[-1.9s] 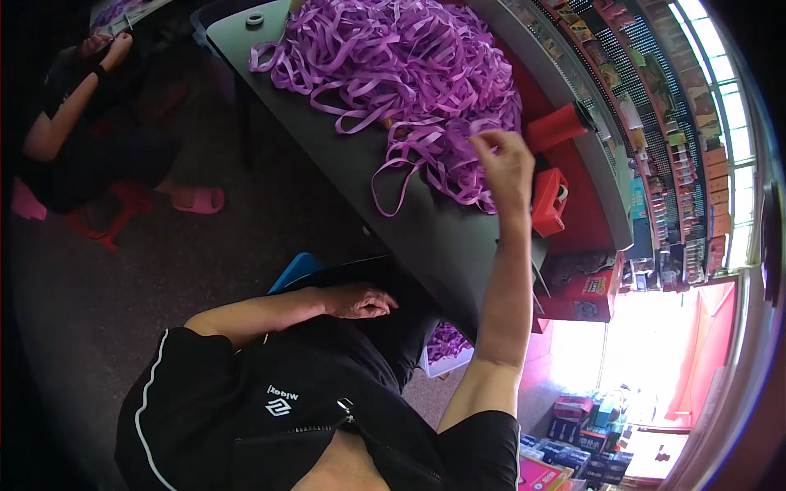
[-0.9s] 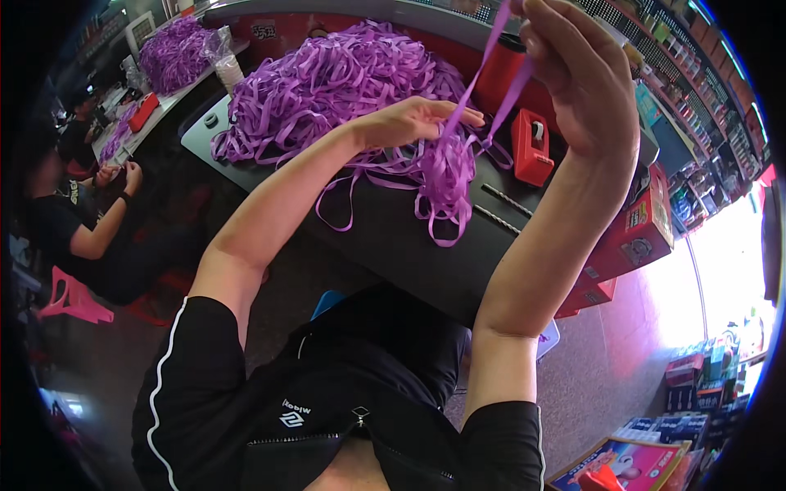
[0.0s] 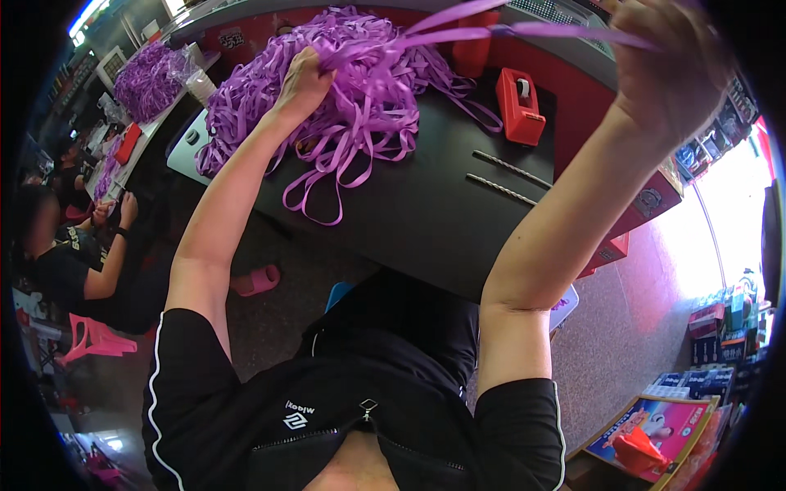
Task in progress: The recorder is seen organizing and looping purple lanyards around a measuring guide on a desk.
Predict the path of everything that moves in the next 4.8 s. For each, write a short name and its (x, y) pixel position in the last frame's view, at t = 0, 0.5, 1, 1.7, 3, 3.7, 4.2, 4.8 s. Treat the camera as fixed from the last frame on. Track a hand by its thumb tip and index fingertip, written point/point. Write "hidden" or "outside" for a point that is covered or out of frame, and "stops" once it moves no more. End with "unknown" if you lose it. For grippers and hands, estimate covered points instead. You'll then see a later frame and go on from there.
purple lanyard: (504, 27) (555, 118) (573, 111) (499, 21) (587, 207) (616, 245) (586, 192) (560, 205)
left hand: (334, 69)/(332, 57) (334, 76)/(321, 46) (460, 151)/(481, 147) outside (656, 211)/(649, 207) (622, 210)/(622, 213) (582, 142)/(586, 137) (562, 194)/(560, 191)

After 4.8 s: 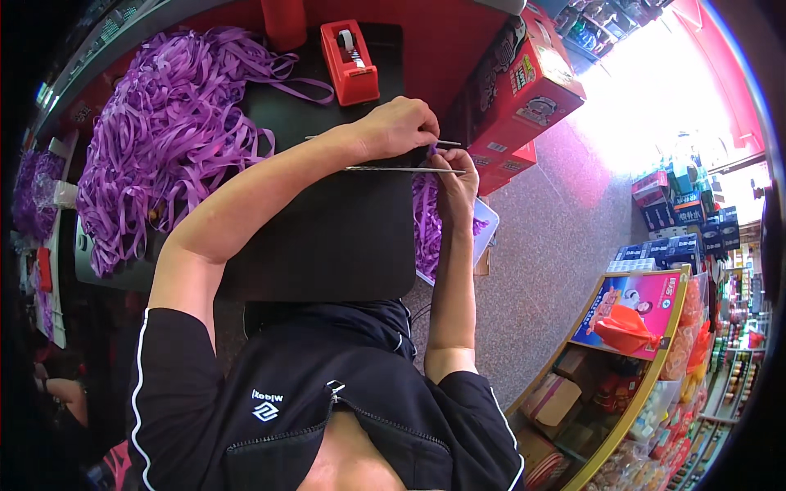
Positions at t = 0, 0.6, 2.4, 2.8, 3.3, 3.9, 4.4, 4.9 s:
purple lanyard: (434, 150) (425, 156) (424, 181) (416, 184) (414, 171) stops
right hand: (437, 156)/(444, 157) (431, 151)/(426, 140) (428, 240)/(425, 235) (414, 233)/(412, 231) (405, 211)/(399, 209) (400, 216)/(396, 215) (399, 212)/(396, 213) (403, 209)/(408, 208)

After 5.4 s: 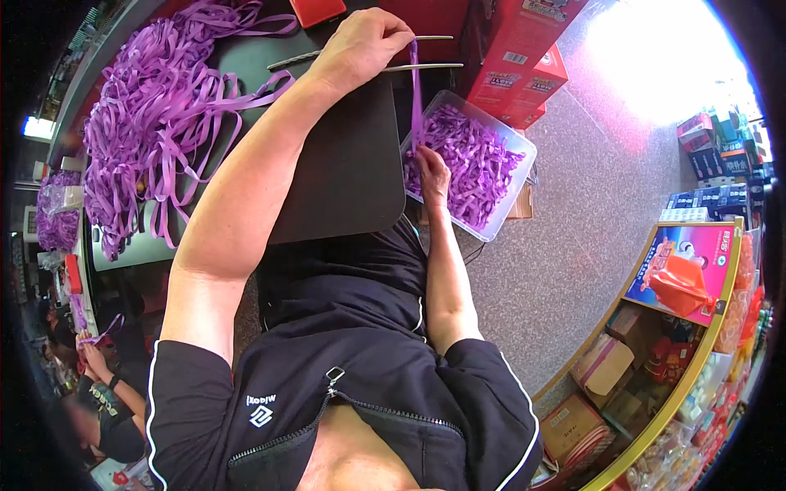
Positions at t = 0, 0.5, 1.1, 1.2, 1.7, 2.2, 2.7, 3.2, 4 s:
purple lanyard: (416, 96) (426, 127) (451, 158) (450, 159) (461, 158) (471, 100) (457, 158) outside (434, 46)
left hand: (408, 37)/(400, 33) (408, 36)/(404, 36) (422, 35)/(417, 36) (423, 35)/(416, 36) (428, 34)/(419, 36) (430, 37)/(419, 35) (429, 41)/(422, 39) (421, 46)/(422, 46) (410, 44)/(413, 56)
right hand: (420, 154)/(419, 149) (432, 222)/(429, 217) (451, 304)/(457, 291) (451, 304)/(458, 292) (450, 323)/(468, 296) (437, 265)/(452, 179) (448, 339)/(460, 304) unknown

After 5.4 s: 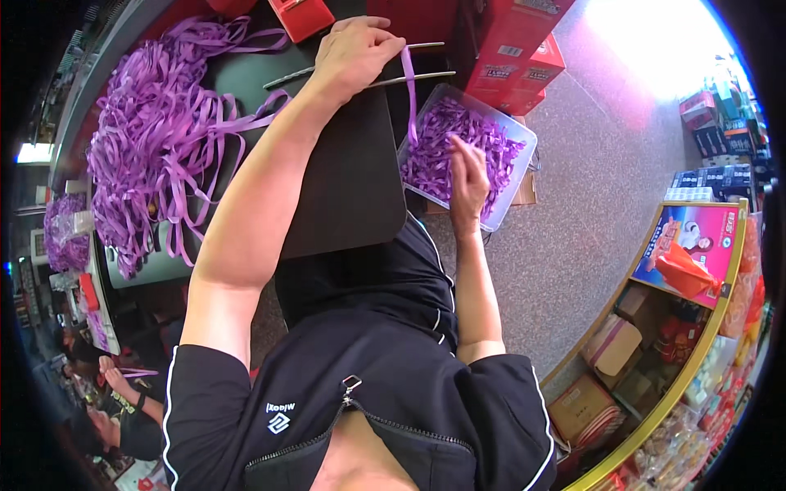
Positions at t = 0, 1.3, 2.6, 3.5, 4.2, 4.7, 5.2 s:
purple lanyard: (410, 88) (415, 71) (415, 80) (418, 79) (415, 73) (414, 79) (410, 82)
right hand: (455, 154)/(453, 140) (410, 80)/(412, 69) (418, 103)/(412, 105) (424, 108)/(420, 110) (420, 104)/(421, 101) (414, 127)/(413, 119) (406, 141)/(408, 133)

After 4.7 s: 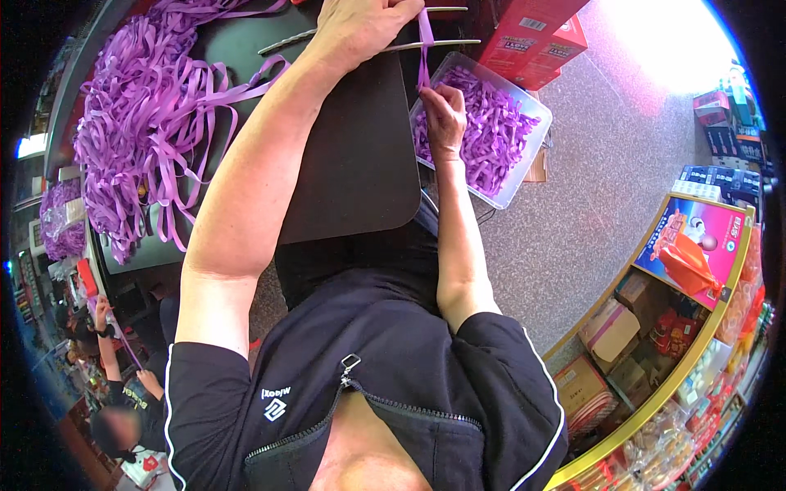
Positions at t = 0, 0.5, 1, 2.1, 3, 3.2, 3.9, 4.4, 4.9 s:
purple lanyard: (425, 47) (422, 50) (443, 80) outside (449, 34) (444, 35) (433, 32) (425, 29) hidden
right hand: (423, 98)/(423, 89) (415, 112)/(417, 104) (458, 155)/(463, 151) outside (455, 41)/(443, 39) (472, 61)/(457, 69) (460, 5)/(455, 56) (470, 21)/(470, 48) outside

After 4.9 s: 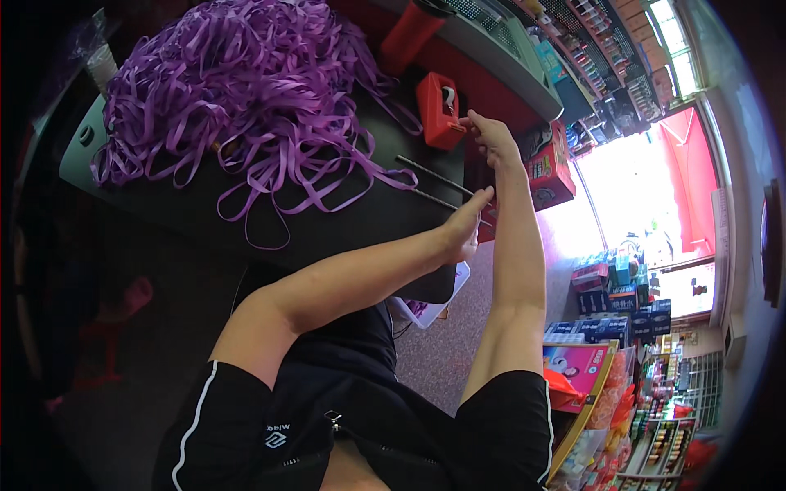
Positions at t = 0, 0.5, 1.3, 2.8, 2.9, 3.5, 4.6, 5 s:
purple lanyard: hidden hidden hidden (473, 218) (472, 219) (478, 202) (476, 211) (473, 205)
piece of clear tape: (456, 120) (458, 107) (459, 130) hidden hidden hidden (488, 203) (474, 198)
left hand: (492, 183)/(481, 197) (492, 182)/(492, 195) (490, 184)/(506, 195) (484, 204)/(486, 203) (483, 203)/(484, 203) (491, 211)/(489, 210) (484, 196)/(483, 195) (479, 186)/(482, 188)
right hand: (471, 112)/(462, 121) (468, 103)/(472, 112) (461, 132)/(458, 137) (497, 205)/(485, 199) (495, 206)/(484, 199) (494, 204)/(485, 204) (498, 203)/(492, 203) (477, 199)/(471, 203)

